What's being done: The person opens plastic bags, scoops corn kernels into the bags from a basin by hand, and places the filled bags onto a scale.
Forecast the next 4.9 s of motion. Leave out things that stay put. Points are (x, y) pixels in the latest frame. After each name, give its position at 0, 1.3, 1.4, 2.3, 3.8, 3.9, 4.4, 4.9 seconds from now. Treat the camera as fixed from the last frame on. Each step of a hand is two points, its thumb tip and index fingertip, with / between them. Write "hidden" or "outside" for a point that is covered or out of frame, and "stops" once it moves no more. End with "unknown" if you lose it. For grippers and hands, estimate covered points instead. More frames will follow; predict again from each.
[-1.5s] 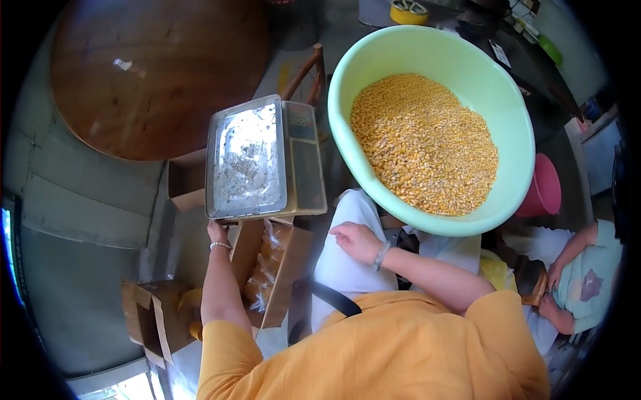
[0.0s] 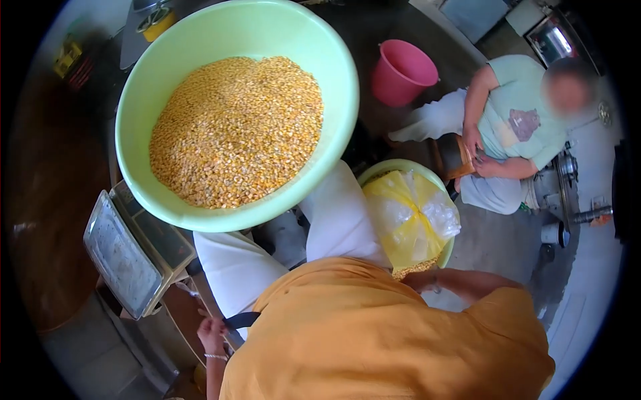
clear plastic bag: hidden hidden hidden (392, 202) (258, 284) (269, 273) (242, 248) (208, 157)
left hand: (215, 320)/(217, 321) (256, 349)/(254, 351) (249, 343)/(248, 346) (240, 295)/(225, 280) (252, 272)/(256, 272) (262, 280)/(257, 281) (227, 242)/(205, 220) (194, 169)/(200, 173)
right hand: (401, 301)/(397, 300) (408, 276)/(407, 278) (404, 242)/(402, 243) (398, 185)/(395, 188) (268, 255)/(251, 257) (270, 242)/(253, 245) (237, 212)/(218, 213) (211, 190)/(197, 182)

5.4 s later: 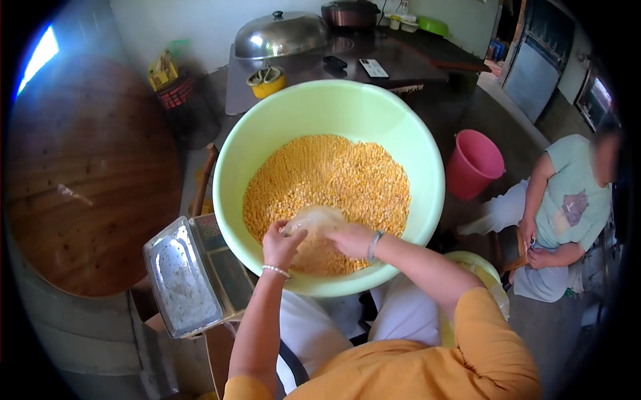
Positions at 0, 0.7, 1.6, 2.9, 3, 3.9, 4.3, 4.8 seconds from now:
left hand: (301, 230)/(290, 227) (296, 229)/(287, 233) (302, 227)/(294, 235) (294, 228)/(290, 231) (295, 229)/(290, 232) (289, 240)/(281, 219) (285, 241)/(277, 222) (281, 240)/(279, 232)
right hand: (337, 244)/(328, 241) (317, 238)/(310, 236) (351, 206)/(358, 208) (330, 249)/(322, 251) (331, 230)/(322, 231) (351, 204)/(357, 208) (348, 186)/(352, 195) (292, 228)/(290, 232)

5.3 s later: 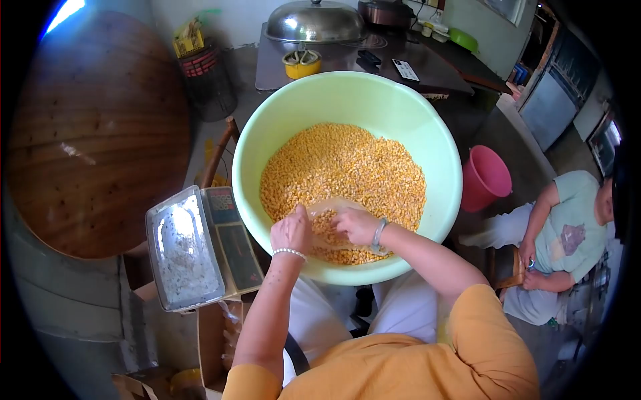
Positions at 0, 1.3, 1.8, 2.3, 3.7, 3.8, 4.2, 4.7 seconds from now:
clear plastic bag: (330, 224) (344, 225) (329, 226) (333, 224) (349, 226) (350, 226) (336, 228) (336, 223)
right hand: (342, 227)/(336, 231) (366, 197)/(372, 203) (326, 211)/(326, 216) (342, 219)/(329, 215) (368, 200)/(375, 206) (371, 192)/(376, 200) (339, 209)/(343, 217) (346, 205)/(345, 206)

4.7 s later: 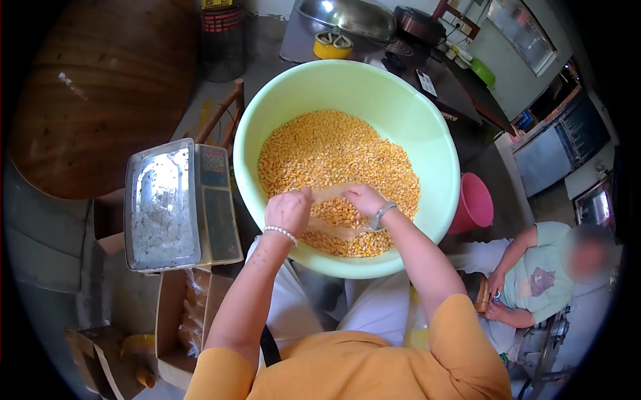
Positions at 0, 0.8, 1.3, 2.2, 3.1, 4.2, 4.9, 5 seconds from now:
clear plastic bag: (334, 211) (352, 215) (352, 219) (351, 219) (346, 216) (346, 215) (341, 215) (336, 217)
right hand: (346, 195)/(343, 196) (387, 184)/(386, 182) (369, 209)/(376, 210) (383, 169)/(382, 183) (329, 240)/(324, 240) (365, 199)/(368, 203) (348, 187)/(349, 196) (324, 207)/(326, 210)

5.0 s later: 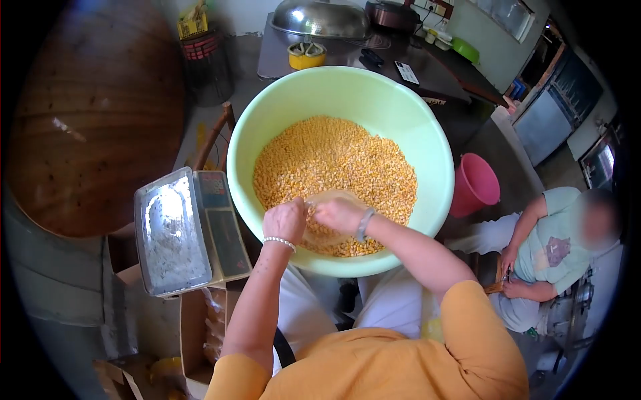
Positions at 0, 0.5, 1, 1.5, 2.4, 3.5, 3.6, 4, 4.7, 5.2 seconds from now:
clear plastic bag: (330, 220) (330, 218) (345, 221) (344, 219) (336, 220) (342, 221) (343, 220) (342, 220) (341, 221) (331, 216)
right hand: (317, 212)/(321, 215) (346, 216)/(335, 211) (378, 180)/(372, 181) (365, 203)/(372, 207) (338, 192)/(340, 199) (371, 180)/(365, 176) (374, 187)/(373, 180) (359, 202)/(366, 202) (358, 179)/(360, 190) (332, 187)/(330, 189)

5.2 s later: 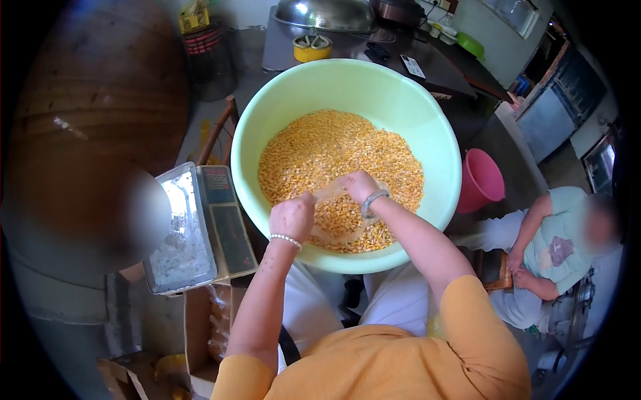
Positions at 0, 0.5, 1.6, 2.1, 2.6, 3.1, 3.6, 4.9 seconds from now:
clear plastic bag: (339, 212) (343, 209) (350, 210) (350, 211) (343, 216) (352, 211) (350, 211) (336, 215)
right hand: (340, 182)/(337, 184) (356, 187)/(352, 190) (371, 200)/(372, 200) (387, 163)/(384, 172) (321, 203)/(317, 203) (385, 186)/(384, 184) (375, 206)/(377, 205) (332, 198)/(330, 198)

